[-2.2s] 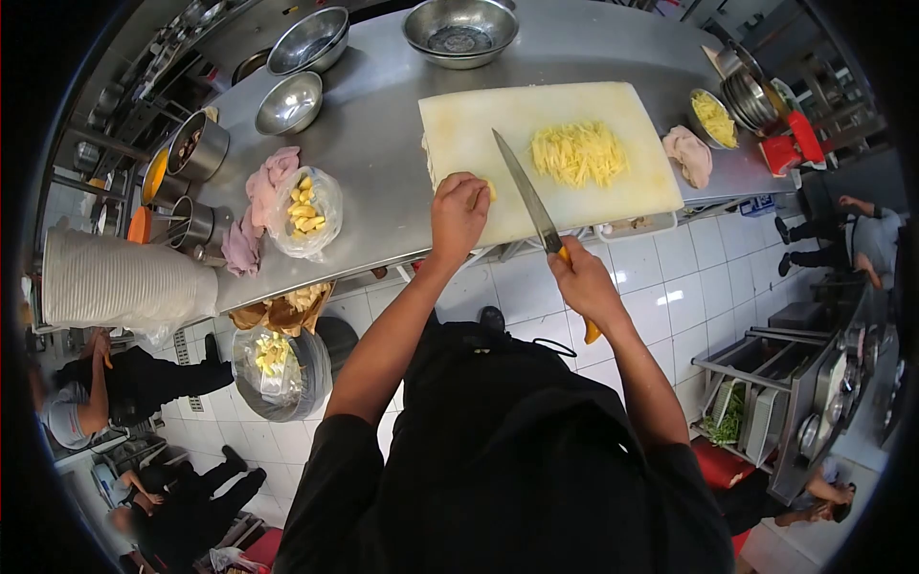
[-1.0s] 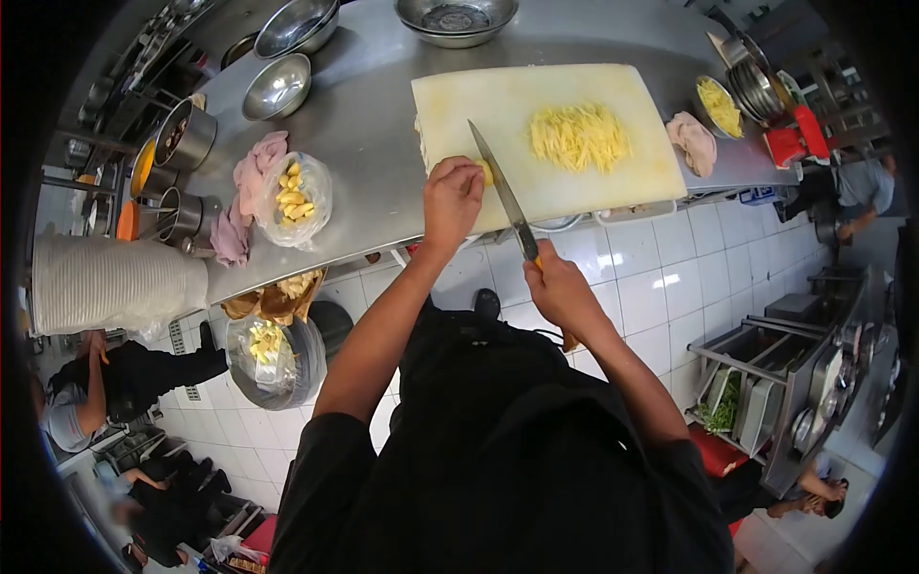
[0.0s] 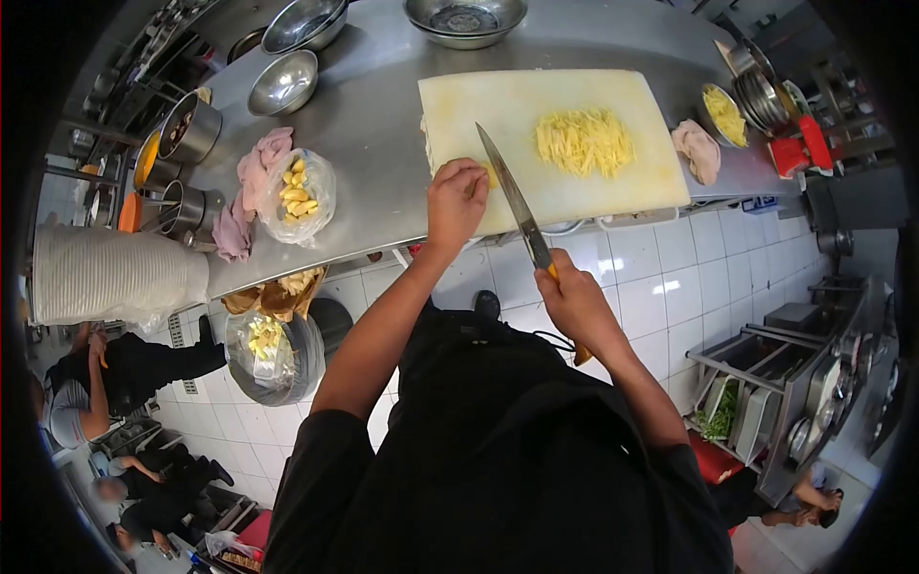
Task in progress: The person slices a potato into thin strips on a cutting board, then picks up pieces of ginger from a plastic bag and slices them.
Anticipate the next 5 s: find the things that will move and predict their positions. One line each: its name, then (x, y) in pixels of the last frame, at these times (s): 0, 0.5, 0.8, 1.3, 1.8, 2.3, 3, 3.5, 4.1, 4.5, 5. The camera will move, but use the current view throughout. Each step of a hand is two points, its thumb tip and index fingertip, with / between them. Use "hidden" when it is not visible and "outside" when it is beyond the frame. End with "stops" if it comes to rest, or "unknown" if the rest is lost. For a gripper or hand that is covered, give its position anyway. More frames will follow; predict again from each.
large knife with orange handle: (533, 237) (521, 221) (531, 226) (527, 228) stops
right hand: (541, 273)/(550, 267) (526, 251)/(535, 245) (538, 260)/(544, 252) (532, 262)/(540, 253) (533, 259)/(540, 253) (533, 262)/(540, 253) (534, 264)/(544, 259) (525, 255)/(534, 247) stops

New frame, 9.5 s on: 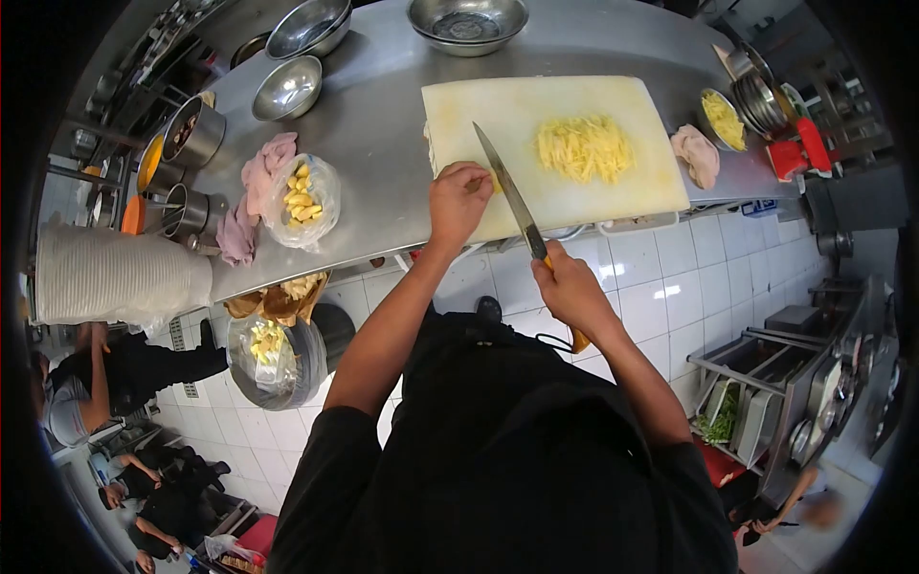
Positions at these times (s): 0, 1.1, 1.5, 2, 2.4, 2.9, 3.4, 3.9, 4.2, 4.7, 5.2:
large knife with orange handle: (530, 232) (528, 239) (533, 241) (530, 237) (521, 227) (526, 233) (522, 232) (523, 221) (522, 222) (519, 222) (517, 214)
right hand: (537, 264)/(547, 261) (535, 271)/(546, 270) (541, 275)/(552, 273) (537, 273)/(549, 269) (526, 253)/(536, 248) (532, 262)/(541, 258) (527, 260)/(541, 259) (527, 248)/(539, 248) (526, 249)/(538, 249) (523, 248)/(535, 248) (521, 239)/(532, 240)

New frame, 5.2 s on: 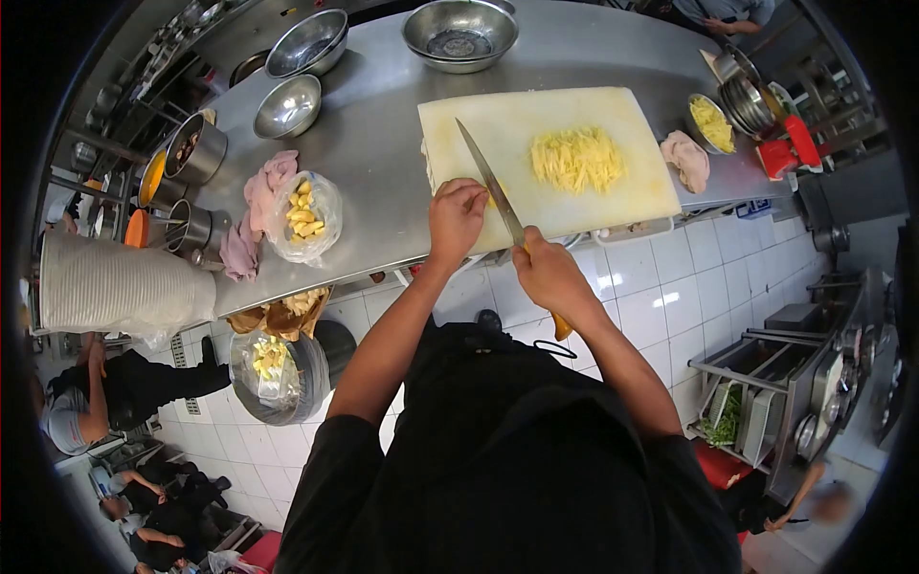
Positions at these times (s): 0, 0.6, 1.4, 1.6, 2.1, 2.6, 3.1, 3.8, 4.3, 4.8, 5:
large knife with orange handle: (513, 225) (512, 227) (512, 222) (511, 223) (510, 223) (505, 220) (512, 213) (538, 224) (548, 234) stops
left hand: (483, 194)/(483, 190) (482, 195)/(483, 190) (483, 194)/(483, 191) (483, 194)/(483, 190) (482, 194)/(483, 191) (481, 195)/(483, 190) (483, 194)/(484, 190) (489, 208)/(487, 196) (496, 192)/(499, 182) (509, 207)/(505, 179) (508, 211)/(503, 179)
right hand: (518, 249)/(528, 250) (517, 252)/(527, 254) (514, 244)/(524, 246) (515, 244)/(524, 247) (513, 246)/(524, 248) (508, 240)/(517, 242) (516, 235)/(523, 238) (542, 252)/(549, 256) (549, 258)/(555, 256) (554, 260)/(563, 261) (553, 258)/(564, 260)

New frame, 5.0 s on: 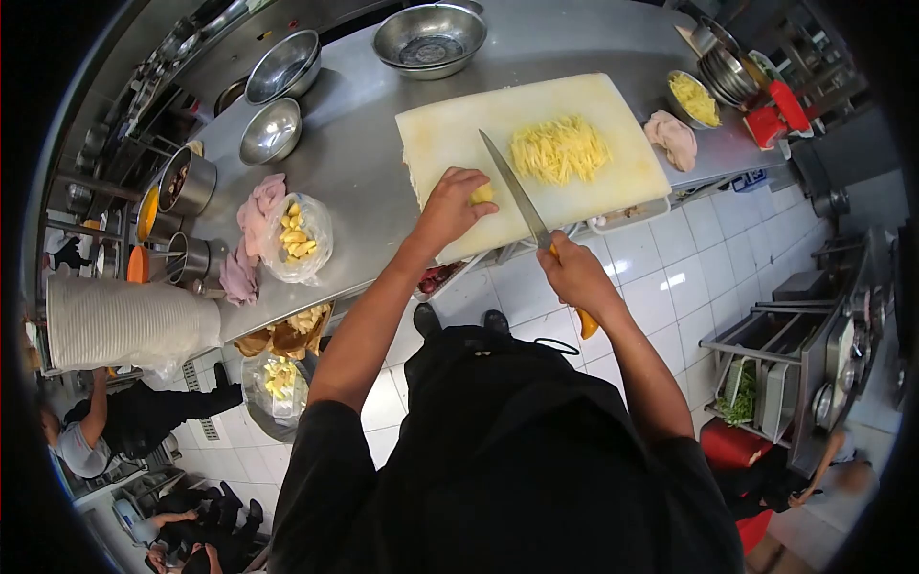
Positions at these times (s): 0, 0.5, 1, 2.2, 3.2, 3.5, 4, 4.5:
large knife with orange handle: (538, 230) (519, 214) (496, 189) (490, 192) stops
left hand: (493, 211)/(485, 180) (477, 201)/(480, 193) (470, 206)/(479, 193) (471, 206)/(477, 195) (472, 200)/(475, 193) stops
right hand: (542, 253)/(553, 254) (523, 233)/(534, 230) (496, 204)/(508, 202) (490, 209)/(500, 210) stops

